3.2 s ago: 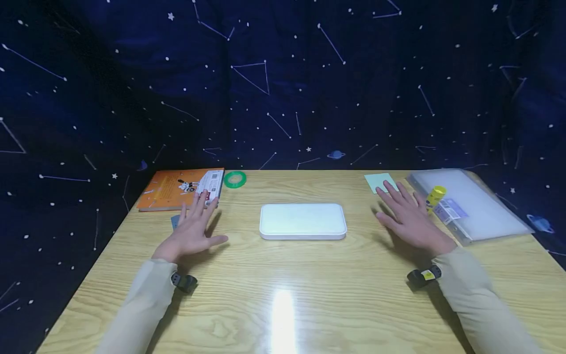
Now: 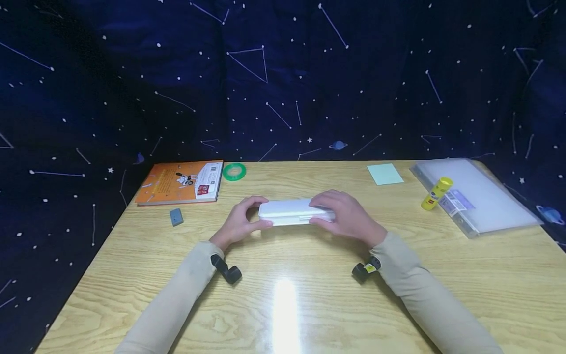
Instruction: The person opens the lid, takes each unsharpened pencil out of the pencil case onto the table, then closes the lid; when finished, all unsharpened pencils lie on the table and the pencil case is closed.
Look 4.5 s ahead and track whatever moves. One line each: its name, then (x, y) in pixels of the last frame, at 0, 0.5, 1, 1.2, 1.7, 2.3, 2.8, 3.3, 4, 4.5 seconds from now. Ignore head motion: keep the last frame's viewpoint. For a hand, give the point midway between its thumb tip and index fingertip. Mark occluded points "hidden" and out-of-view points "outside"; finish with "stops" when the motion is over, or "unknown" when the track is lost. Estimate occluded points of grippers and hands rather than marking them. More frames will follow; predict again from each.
right hand: (315, 213) (315, 213) (315, 212) (314, 213) (314, 213) (318, 207) (324, 187) (322, 172) (319, 168) (326, 159)

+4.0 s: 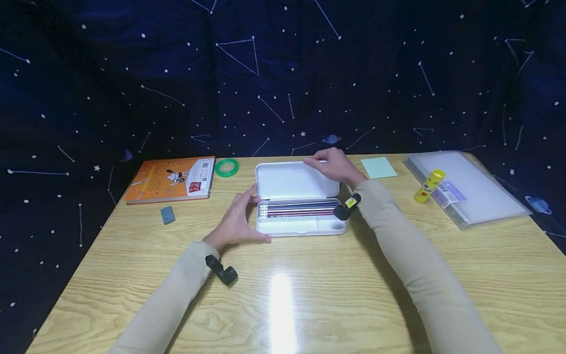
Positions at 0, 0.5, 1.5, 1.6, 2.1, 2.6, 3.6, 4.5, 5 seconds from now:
dark blue unsharpened pencil: (299, 205) (299, 205) (299, 205) (299, 205) (299, 205) (298, 204) (324, 199) (374, 203) (373, 208)
right hand: (313, 163) (319, 154) (335, 198) (335, 201) (333, 206) (333, 205) (362, 198) (412, 204) (409, 208)

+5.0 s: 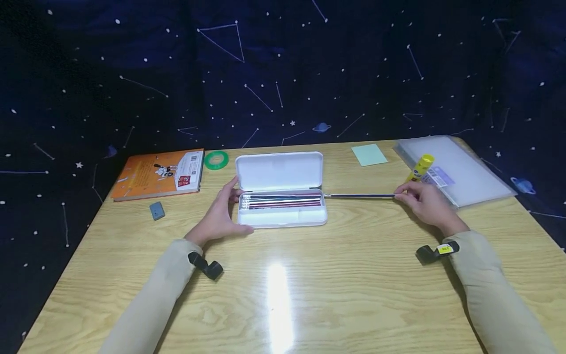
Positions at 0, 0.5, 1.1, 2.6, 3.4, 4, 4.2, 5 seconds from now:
dark blue unsharpened pencil: (281, 197) (281, 197) (281, 197) (279, 196) (279, 195) (313, 190) (327, 192) (368, 206)
right hand: (399, 195) (393, 192) (380, 190) (316, 196) (318, 192) (351, 189) (365, 192) (407, 199)

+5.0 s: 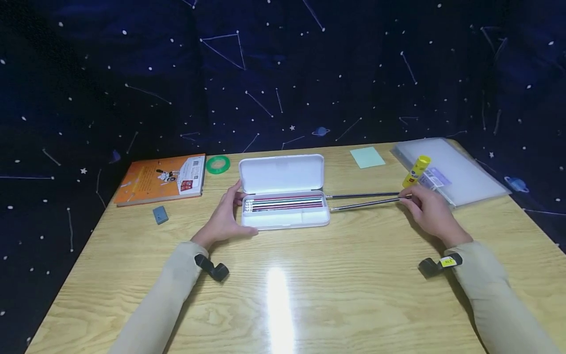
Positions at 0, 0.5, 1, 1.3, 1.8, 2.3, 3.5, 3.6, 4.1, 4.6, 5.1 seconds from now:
right hand: (405, 199) (400, 199) (396, 194) (397, 196) (395, 193) (394, 190) (313, 195) (313, 196) (312, 201) stops

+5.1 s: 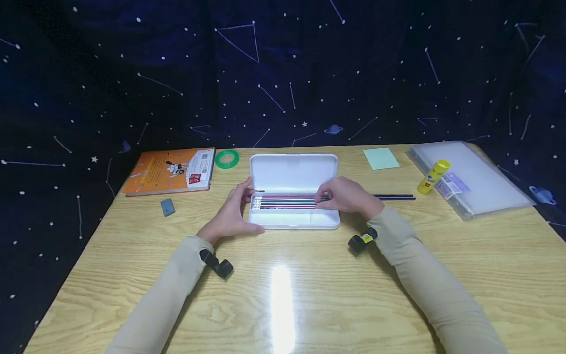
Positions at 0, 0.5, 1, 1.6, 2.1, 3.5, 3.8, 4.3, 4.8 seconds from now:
red unsharpened pencil: (293, 198) (293, 199) (300, 197) (349, 194) (377, 201) stops
right hand: (322, 206) (323, 207) (329, 199) (377, 199) (406, 202) (404, 195) (390, 195) (352, 195) (327, 200)

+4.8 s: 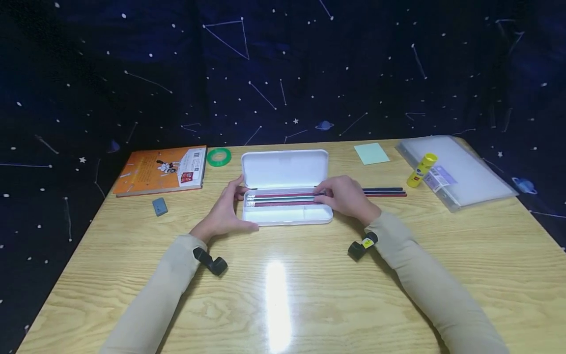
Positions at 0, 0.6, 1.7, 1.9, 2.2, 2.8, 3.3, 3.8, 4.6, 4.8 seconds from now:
green unsharpened pencil: (287, 200) (287, 200) (286, 198) (286, 198) (291, 192) (333, 190) (367, 196) (370, 203) (367, 198) (368, 199)
right hand: (319, 196) (321, 199) (321, 201) (320, 200) (326, 194) (369, 194) (402, 197) (407, 202) (405, 198) (403, 198)

